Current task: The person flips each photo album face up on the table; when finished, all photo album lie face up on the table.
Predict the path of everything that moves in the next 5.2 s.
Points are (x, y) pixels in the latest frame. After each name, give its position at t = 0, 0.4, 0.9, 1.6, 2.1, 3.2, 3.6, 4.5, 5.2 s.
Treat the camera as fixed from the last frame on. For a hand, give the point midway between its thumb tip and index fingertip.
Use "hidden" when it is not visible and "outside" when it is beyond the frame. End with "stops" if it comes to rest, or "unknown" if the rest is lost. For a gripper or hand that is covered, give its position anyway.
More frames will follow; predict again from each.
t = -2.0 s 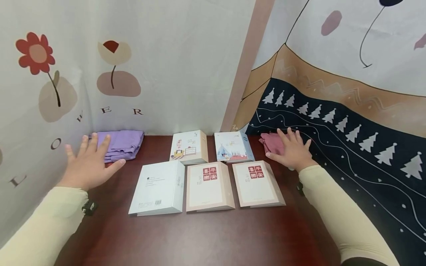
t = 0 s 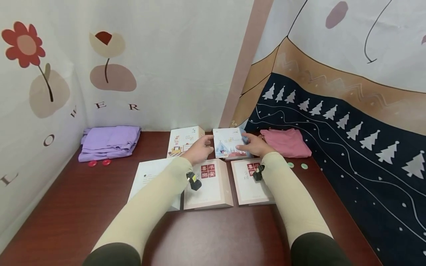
photo album with blue illustrated cover: (231, 143) (231, 142) (233, 141) (234, 142) (234, 141) (227, 135) (229, 130) (231, 141) (228, 143)
left hand: (207, 141) (211, 143) (212, 143) (214, 143) (216, 143) (214, 129) (216, 130) (212, 140) (207, 140)
right hand: (234, 140) (234, 141) (235, 139) (238, 142) (240, 141) (221, 139) (222, 129) (242, 137) (233, 138)

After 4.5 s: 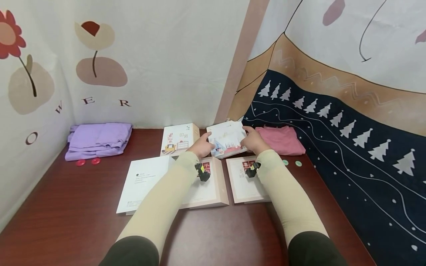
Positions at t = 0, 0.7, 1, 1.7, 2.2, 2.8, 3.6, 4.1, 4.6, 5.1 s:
left hand: (207, 138) (202, 138) (183, 128) (154, 137) (155, 143) (156, 142) (156, 139) (152, 127) (164, 129) (161, 138)
right hand: (237, 135) (229, 136) (213, 131) (183, 138) (180, 141) (182, 144) (181, 144) (176, 138) (177, 127) (189, 138)

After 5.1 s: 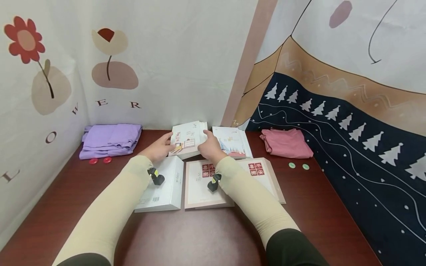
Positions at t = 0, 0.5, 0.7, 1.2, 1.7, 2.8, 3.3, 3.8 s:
white photo album with small text: (159, 185) (159, 185) (159, 185) (159, 185) (156, 184) (154, 183) (154, 173) (166, 177)
left hand: (168, 138) (165, 137) (161, 138) (141, 152) (128, 173) (131, 180) (129, 160) (148, 170)
right hand: (196, 139) (193, 138) (193, 135) (179, 150) (165, 174) (162, 178) (157, 177) (169, 162)

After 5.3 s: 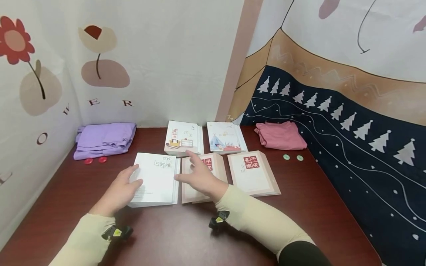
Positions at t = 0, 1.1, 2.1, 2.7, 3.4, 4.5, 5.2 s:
left hand: (134, 172) (180, 176) (182, 173) (185, 170) (196, 168) (182, 170) (214, 171)
right hand: (174, 162) (207, 170) (207, 175) (207, 173) (212, 161) (213, 167) (244, 162)

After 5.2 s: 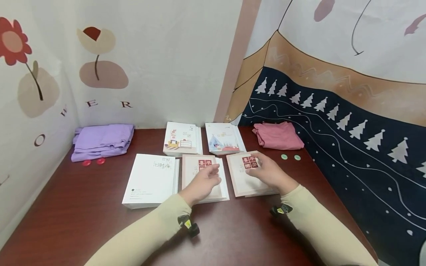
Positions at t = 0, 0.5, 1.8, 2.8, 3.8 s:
left hand: (214, 171) (228, 173) (234, 173) (235, 171) (238, 170)
right hand: (243, 162) (253, 169) (253, 171) (251, 170) (260, 172)

